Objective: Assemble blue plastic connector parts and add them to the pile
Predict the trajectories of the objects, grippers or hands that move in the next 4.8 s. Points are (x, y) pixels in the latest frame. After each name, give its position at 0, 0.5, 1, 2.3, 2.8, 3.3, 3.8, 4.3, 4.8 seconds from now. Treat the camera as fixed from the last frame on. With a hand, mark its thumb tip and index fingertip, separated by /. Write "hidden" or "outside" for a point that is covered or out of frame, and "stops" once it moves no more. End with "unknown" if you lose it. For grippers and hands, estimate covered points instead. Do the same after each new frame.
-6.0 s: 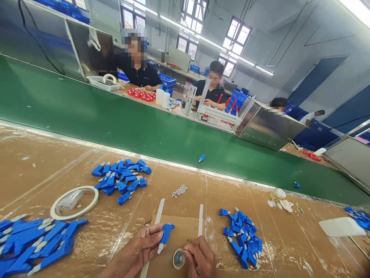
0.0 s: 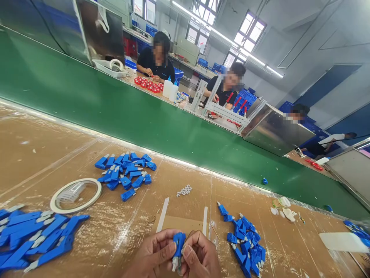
blue plastic connector with white tip: (178, 246) (176, 251) (177, 254) (175, 263) hidden hidden hidden hidden hidden
blue plastic connector with white tip: (264, 181) (264, 181) (264, 181) (264, 181) (264, 181) (264, 181) (251, 183) outside hidden
blue plastic connector with white tip: (222, 208) (222, 208) (222, 208) (222, 208) (222, 208) (222, 208) (222, 208) (230, 227) (248, 241)
left hand: (178, 244)/(181, 237) (176, 239)/(173, 245) (174, 245)/(174, 249) unknown
right hand: (185, 249)/(181, 256) (184, 254)/(177, 259) (185, 262)/(177, 266) outside/(184, 274) (212, 246)/(217, 255) (228, 201)/(228, 198) (234, 173)/(236, 170) (262, 214)/(258, 211) (244, 276)/(230, 255)

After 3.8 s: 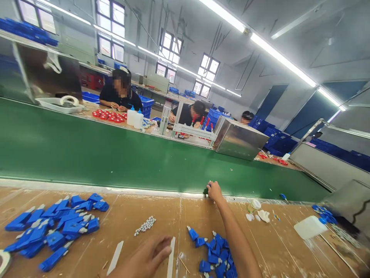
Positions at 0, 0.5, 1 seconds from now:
blue plastic connector with white tip: (206, 191) (248, 223) hidden
blue plastic connector with white tip: (193, 233) (201, 247) (203, 255)
right hand: (204, 185)/(206, 182) (224, 219)/(223, 218) outside

